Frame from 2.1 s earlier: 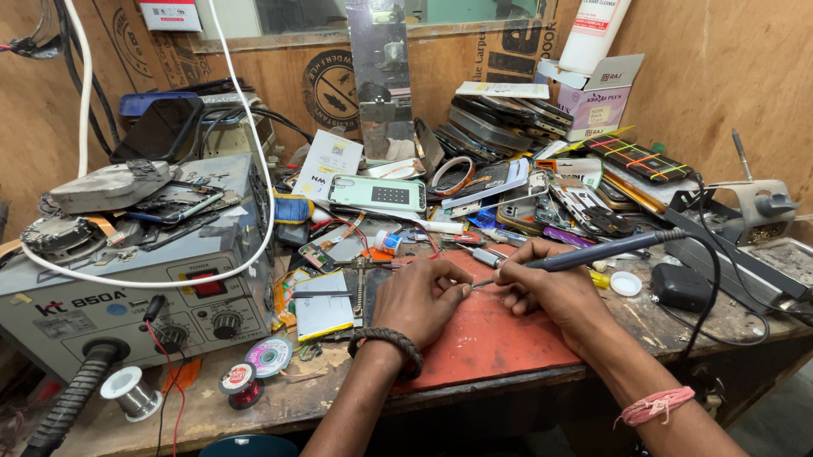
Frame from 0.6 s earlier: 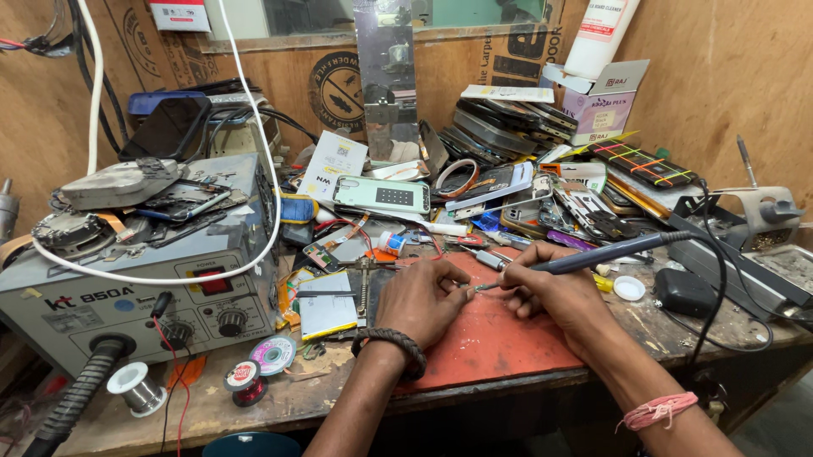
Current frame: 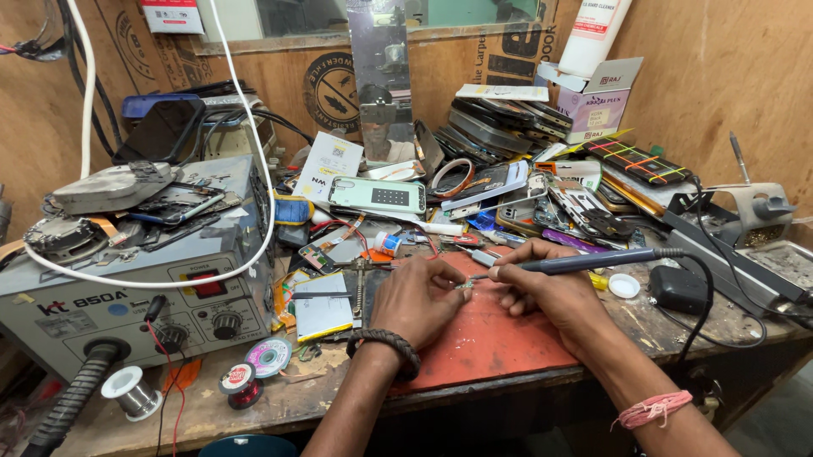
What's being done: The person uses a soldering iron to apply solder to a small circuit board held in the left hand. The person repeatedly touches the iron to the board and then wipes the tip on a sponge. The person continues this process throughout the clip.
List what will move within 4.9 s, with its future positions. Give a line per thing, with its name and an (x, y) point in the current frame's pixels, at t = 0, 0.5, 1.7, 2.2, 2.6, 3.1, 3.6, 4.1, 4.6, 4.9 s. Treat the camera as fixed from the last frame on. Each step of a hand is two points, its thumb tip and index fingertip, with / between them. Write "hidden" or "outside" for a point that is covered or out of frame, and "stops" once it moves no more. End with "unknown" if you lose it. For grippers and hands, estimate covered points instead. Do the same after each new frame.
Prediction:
blue-handled soldering iron: (582, 263) (578, 258) (581, 256) (580, 257) (581, 256) (580, 256) (621, 264) (608, 264) (590, 262) (586, 261)
left hand: (468, 294)/(456, 285) (457, 289)/(458, 274) (457, 290)/(455, 278) (464, 286)/(464, 277) (460, 290)/(458, 281) (463, 291)/(460, 281) (459, 268)/(451, 266) (466, 258)/(436, 290) (461, 293)/(451, 279) (467, 300)/(455, 289)
right hand: (500, 268)/(503, 269) (496, 271)/(497, 271) (503, 268)/(496, 261) (499, 273)/(493, 269) (502, 269)/(502, 274) (502, 269)/(499, 273) (558, 227)/(545, 226) (535, 238)/(525, 243) (506, 262)/(507, 272) (504, 270)/(506, 279)

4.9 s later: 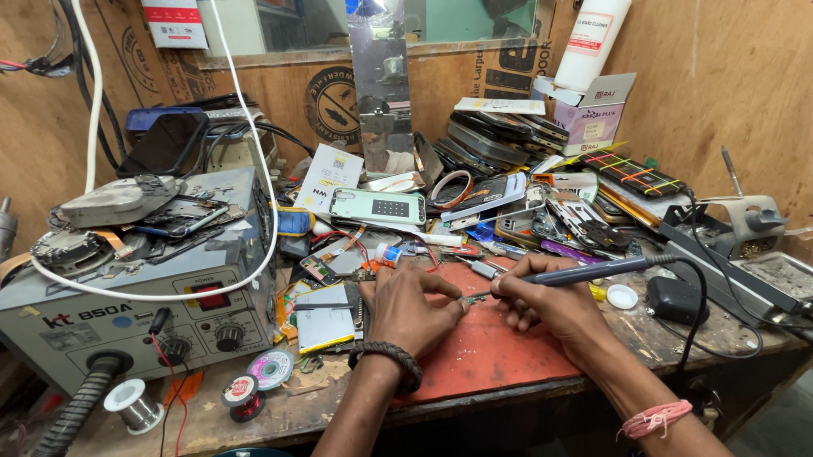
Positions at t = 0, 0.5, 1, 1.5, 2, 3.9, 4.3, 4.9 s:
blue-handled soldering iron: (582, 273) (605, 285) outside outside outside outside outside (579, 296)
left hand: (466, 311)/(454, 301) (463, 310)/(453, 298) (464, 306)/(453, 298) (463, 305)/(452, 299) (463, 305)/(453, 300) (461, 302)/(453, 296) (456, 307)/(451, 300) (455, 299)/(453, 292)
right hand: (501, 281)/(504, 290) (523, 259)/(521, 258) outside (774, 235)/(777, 246) (765, 225)/(765, 237) (757, 245)/(751, 262) (767, 270)/(774, 250) (497, 289)/(495, 289)

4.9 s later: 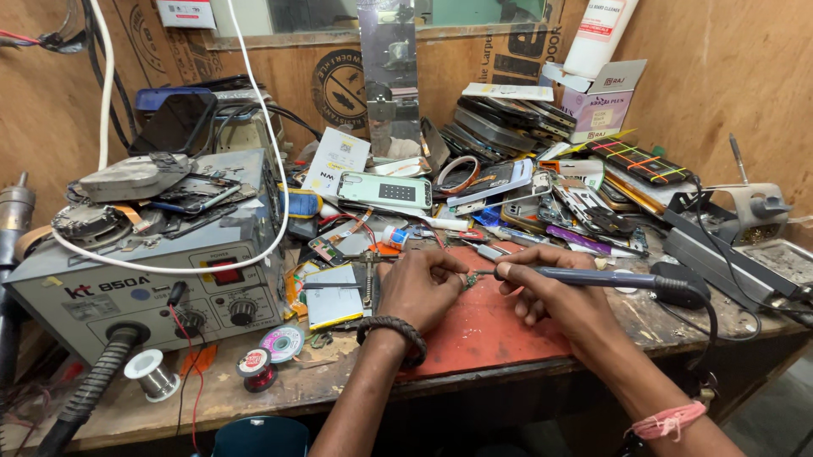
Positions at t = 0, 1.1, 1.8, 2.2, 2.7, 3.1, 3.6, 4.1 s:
left hand: (462, 280)/(461, 273) (464, 282)/(463, 281) (393, 329)/(392, 311) (399, 359)/(399, 337) (466, 290)/(457, 286) (466, 289)/(456, 278) (464, 285)/(462, 272) (464, 284)/(463, 274)

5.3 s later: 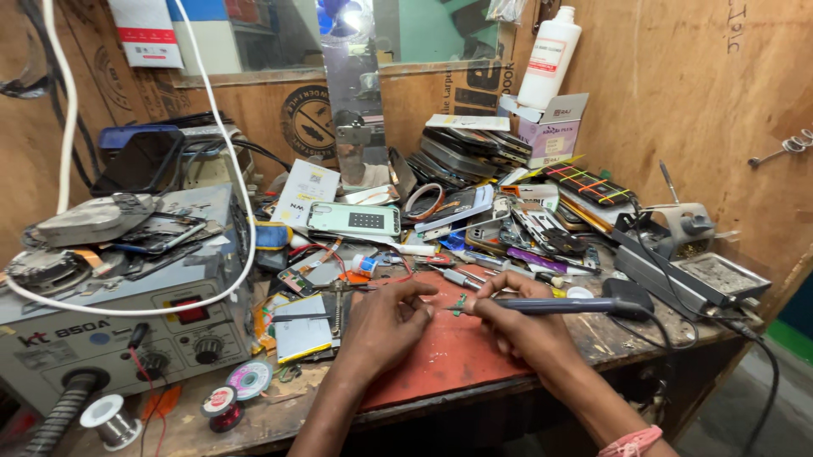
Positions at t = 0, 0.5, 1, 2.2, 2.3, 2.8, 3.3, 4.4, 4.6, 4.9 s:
blue-handled soldering iron: (553, 306) (652, 256) (768, 197) (704, 221) stops
small green circuit board: (457, 306) (436, 313) (448, 311) stops
left hand: (432, 313)/(433, 293) (445, 321)/(433, 310) (433, 315)/(429, 308) (431, 315)/(426, 312) (429, 312)/(425, 309) (424, 310)/(426, 304) (428, 310)/(431, 300) (431, 316)/(429, 307) stops
right hand: (474, 305)/(483, 303) (606, 235)/(610, 213) (742, 191)/(749, 205) (718, 241)/(753, 232) (705, 265)/(740, 250) (509, 303)/(517, 298) (517, 300)/(529, 298) (454, 319)/(459, 312) stops

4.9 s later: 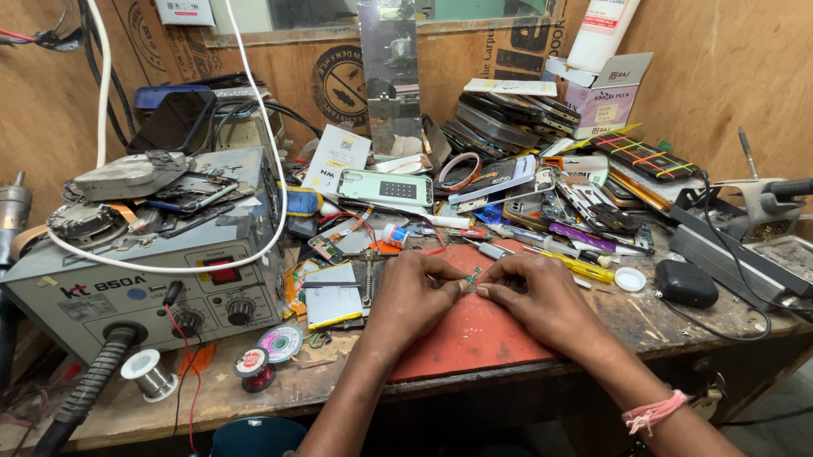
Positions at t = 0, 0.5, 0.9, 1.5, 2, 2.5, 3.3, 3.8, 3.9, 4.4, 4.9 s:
right hand: (481, 290)/(485, 282) (481, 286)/(488, 279) (480, 286)/(487, 279) (479, 292)/(485, 281) (479, 293)/(486, 284) (482, 292)/(487, 285) (481, 298)/(487, 287) (494, 284)/(495, 276) (490, 286)/(492, 278) (485, 291)/(486, 283) (497, 285)/(496, 279)

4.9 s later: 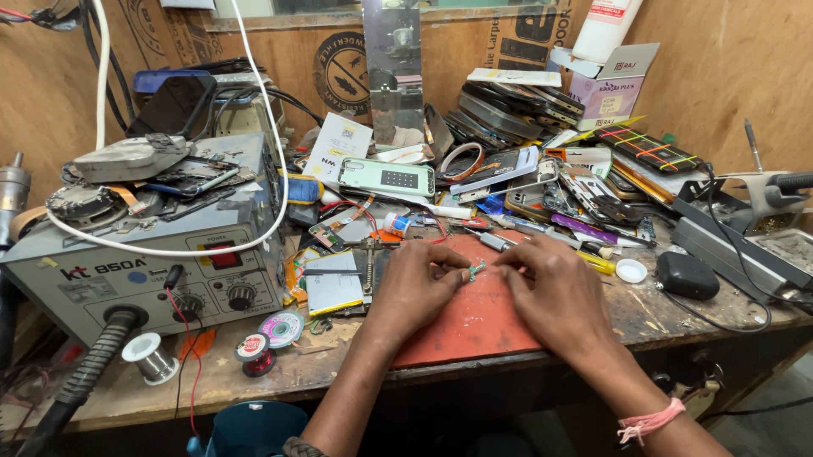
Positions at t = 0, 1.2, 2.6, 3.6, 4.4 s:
right hand: (501, 274)/(500, 268) (529, 292)/(516, 281) (492, 271)/(494, 264) stops

